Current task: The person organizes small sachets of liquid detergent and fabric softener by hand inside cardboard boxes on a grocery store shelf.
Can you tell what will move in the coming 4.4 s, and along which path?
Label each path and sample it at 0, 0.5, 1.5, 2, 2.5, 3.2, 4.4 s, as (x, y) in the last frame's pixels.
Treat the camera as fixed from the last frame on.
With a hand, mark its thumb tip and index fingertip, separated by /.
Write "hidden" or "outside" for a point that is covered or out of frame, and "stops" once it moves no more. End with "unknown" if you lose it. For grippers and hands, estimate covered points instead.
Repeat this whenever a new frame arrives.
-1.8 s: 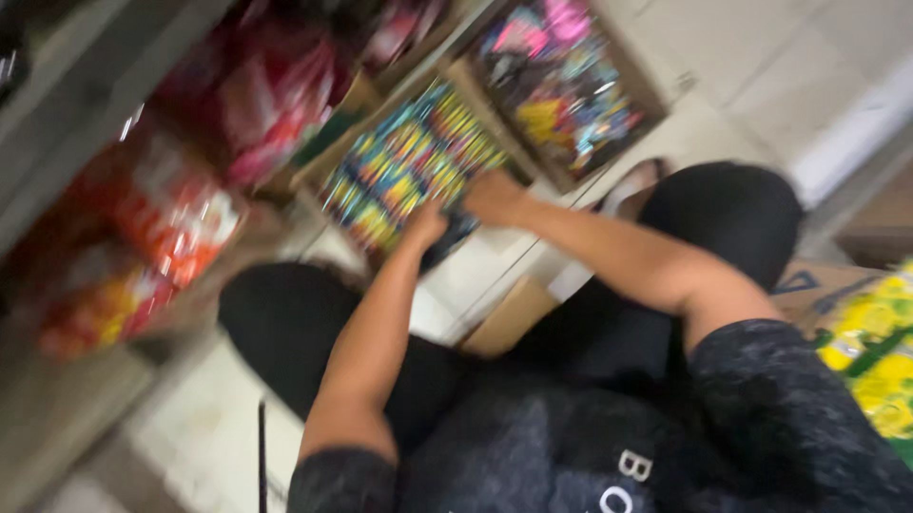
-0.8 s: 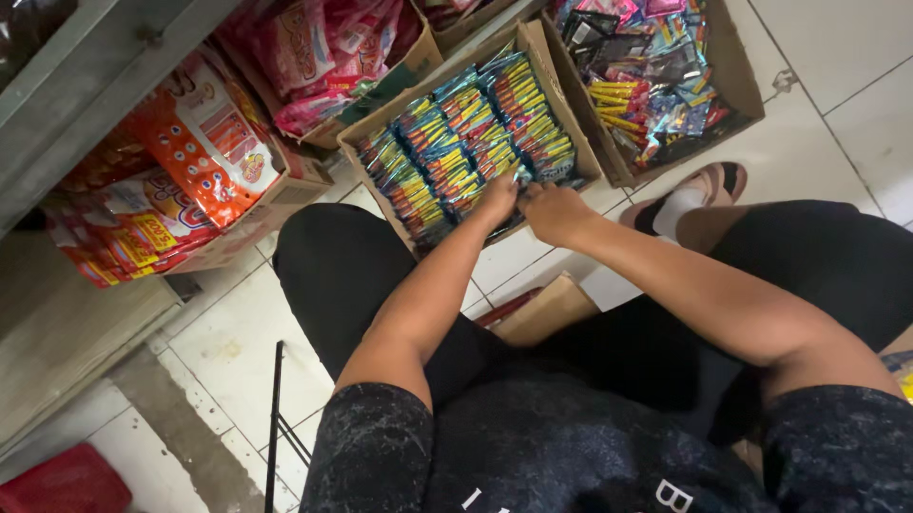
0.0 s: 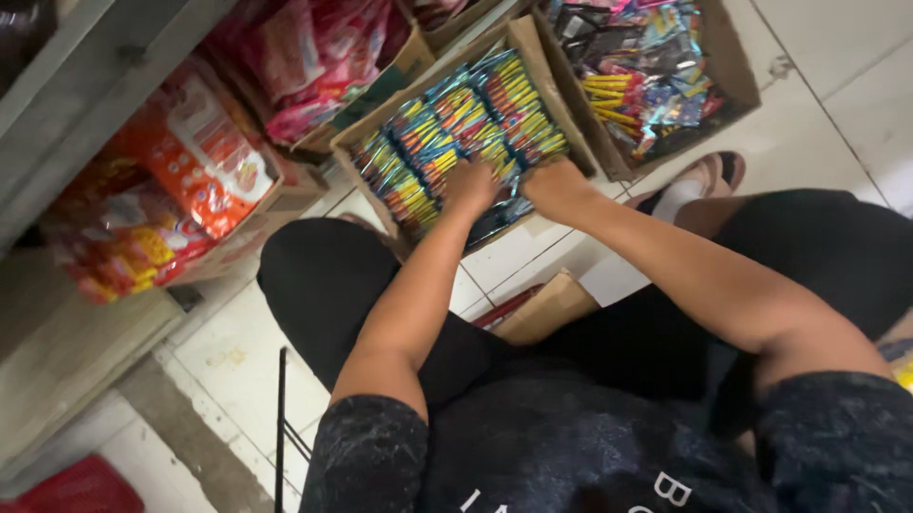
stack of light blue Molto sachets: (668, 83) (668, 83) (675, 121) (688, 92) (679, 71) (667, 25) (572, 75)
left hand: (497, 181)/(488, 176) (502, 177)/(496, 168) (574, 168)/(565, 123) (603, 162)/(604, 116) (596, 167)/(599, 128) (590, 169)/(591, 134) (508, 109)/(481, 59)
right hand: (536, 194)/(533, 194) (530, 190)/(513, 163) (651, 149)/(661, 135) (677, 109)/(696, 110) (706, 65)/(701, 80) (639, 36)/(668, 33) (591, 55)/(594, 20)

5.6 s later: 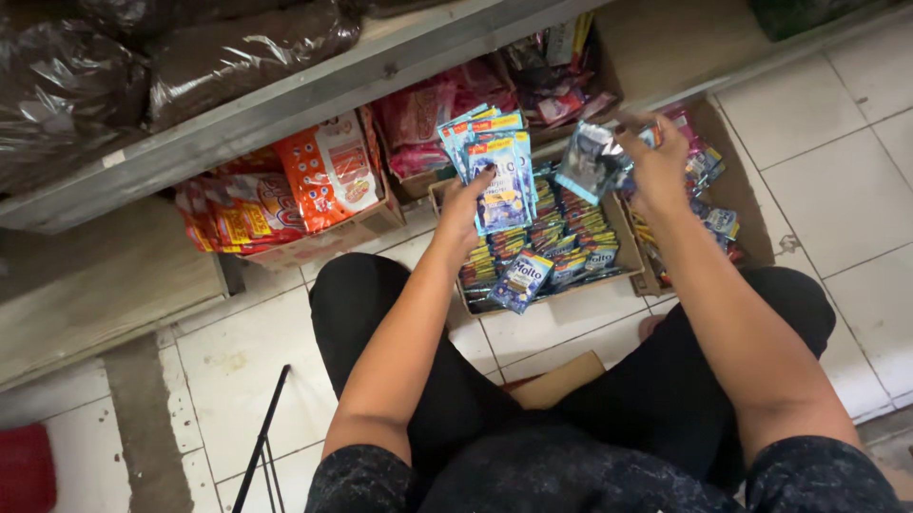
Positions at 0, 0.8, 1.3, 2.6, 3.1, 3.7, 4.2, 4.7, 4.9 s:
stack of light blue Molto sachets: (494, 171) (543, 178) (538, 203) (526, 231) (540, 231) (551, 205) (540, 198) (555, 211) (559, 209)
left hand: (493, 171)/(499, 161) (542, 217)/(533, 206) (529, 204)/(534, 199) (490, 170)/(515, 165) (535, 197)/(541, 178) (581, 219)/(531, 156) (532, 186)/(543, 180) (530, 190)/(554, 190) (534, 201)/(546, 197)
right hand: (619, 137)/(624, 120) (569, 162)/(553, 150) (583, 217)/(569, 192) (537, 229)/(519, 229) (549, 212)/(538, 232) (583, 186)/(547, 189) (571, 230)/(568, 212) (574, 222)/(562, 208) (583, 223)/(572, 194)

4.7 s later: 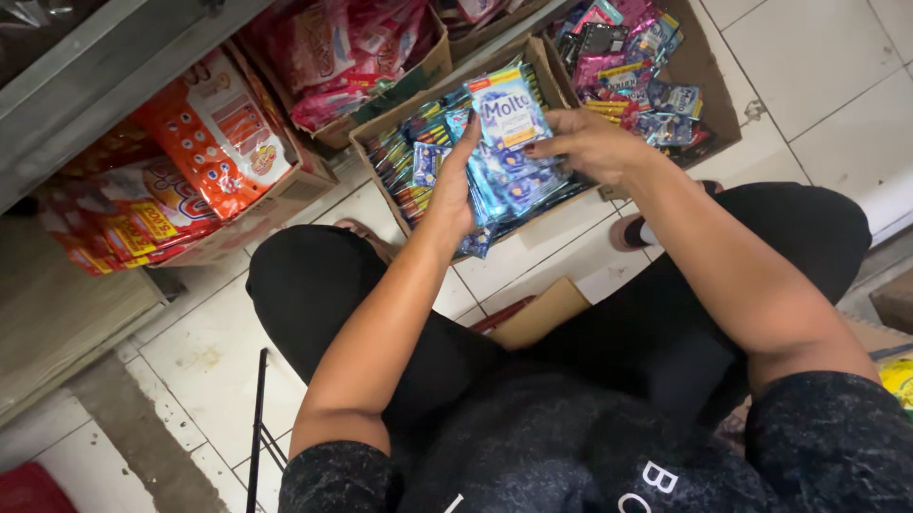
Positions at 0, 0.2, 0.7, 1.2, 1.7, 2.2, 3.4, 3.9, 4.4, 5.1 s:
stack of light blue Molto sachets: (508, 143) (512, 138) (506, 143) (457, 155) (458, 157) (454, 156) (400, 157) (389, 171) (391, 175) (398, 175)
single blue Molto sachet: (476, 239) (476, 239) (476, 239) (476, 239) (476, 239) (476, 239) (473, 226) (462, 173) (478, 172) (507, 151)
left hand: (474, 123)/(502, 117) (482, 135)/(496, 126) (481, 138)/(481, 123) (457, 134)/(452, 117) (459, 136)/(455, 122) (454, 132)/(454, 119) (353, 116)/(391, 116) (347, 131)/(380, 127) (350, 136)/(380, 131) (364, 132)/(400, 134)
right hand: (531, 153)/(515, 137) (541, 151)/(524, 117) (547, 155)/(523, 112) (560, 160)/(553, 138) (554, 175)/(546, 155) (563, 172)/(546, 168) (499, 215)/(506, 194) (492, 170)/(482, 160) (498, 173)/(511, 172) (514, 151)/(505, 126)

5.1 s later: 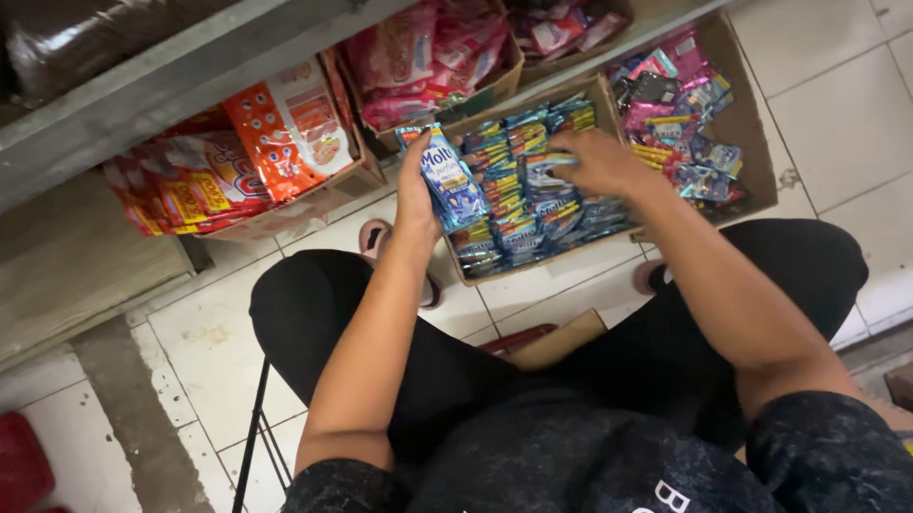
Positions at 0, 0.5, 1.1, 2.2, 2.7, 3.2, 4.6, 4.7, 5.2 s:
stack of light blue Molto sachets: (448, 180) (455, 175) (460, 177) (466, 186) (501, 188) (553, 159) hidden hidden hidden
single blue Molto sachet: (549, 172) (549, 203) (549, 203) hidden hidden hidden hidden hidden hidden
left hand: (424, 135)/(455, 142) (441, 135)/(463, 140) (446, 135)/(457, 136) (451, 144)/(470, 147) (478, 162)/(494, 157) (514, 234)/(508, 230) outside outside outside/(372, 507)
right hand: (557, 174)/(551, 149) (580, 217)/(574, 208) (581, 222)/(573, 222) (513, 258)/(516, 258) (523, 205)/(505, 186) (558, 176)/(558, 153) (525, 225)/(515, 220) (528, 225)/(520, 223) (531, 233)/(520, 231)

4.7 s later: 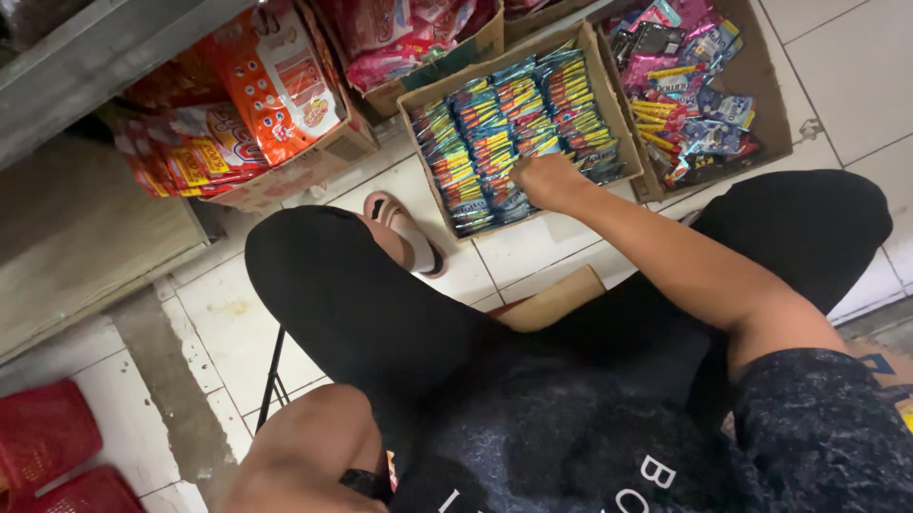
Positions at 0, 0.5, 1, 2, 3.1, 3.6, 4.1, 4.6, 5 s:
bunch of blue Molto sachets: (720, 124) (720, 124) (720, 124) (732, 146) (726, 151) (716, 136) (703, 125) (699, 75) (586, 169)
left hand: (364, 478)/(364, 473) (381, 471)/(381, 460) (384, 460)/(425, 440) (545, 216)/(542, 176) (543, 212)/(545, 172) (541, 211)/(548, 179) (549, 214)/(557, 179) (570, 200)/(575, 164) (570, 168)/(554, 121)
right hand: (532, 185)/(524, 183) (535, 193)/(525, 192) (577, 188)/(565, 167) (686, 182)/(706, 163) (733, 159)/(757, 174) (710, 138)/(737, 139) (707, 136)/(721, 128) (721, 62)/(726, 49) (612, 145)/(600, 119)

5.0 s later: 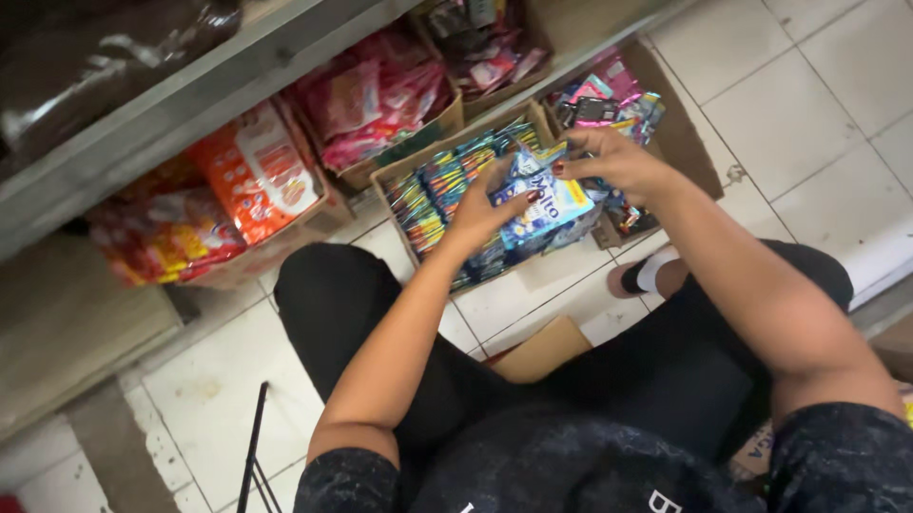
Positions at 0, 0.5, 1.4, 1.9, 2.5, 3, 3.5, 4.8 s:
bunch of blue Molto sachets: (544, 197) (511, 174) (493, 196) (498, 179) (478, 153) (449, 158) (526, 198) (473, 181)
left hand: (529, 198)/(510, 160) (489, 194)/(492, 183) (481, 184)/(490, 187) (454, 171)/(488, 170) (440, 166)/(455, 152) (428, 166)/(432, 153) (487, 198)/(501, 193) (460, 176)/(469, 174)
right hand: (563, 175)/(550, 154) (532, 144)/(530, 150) (519, 152)/(513, 134) (533, 136)/(524, 112) (520, 154)/(523, 134) (559, 194)/(533, 176) (538, 165)/(526, 145) (505, 209)/(492, 159)

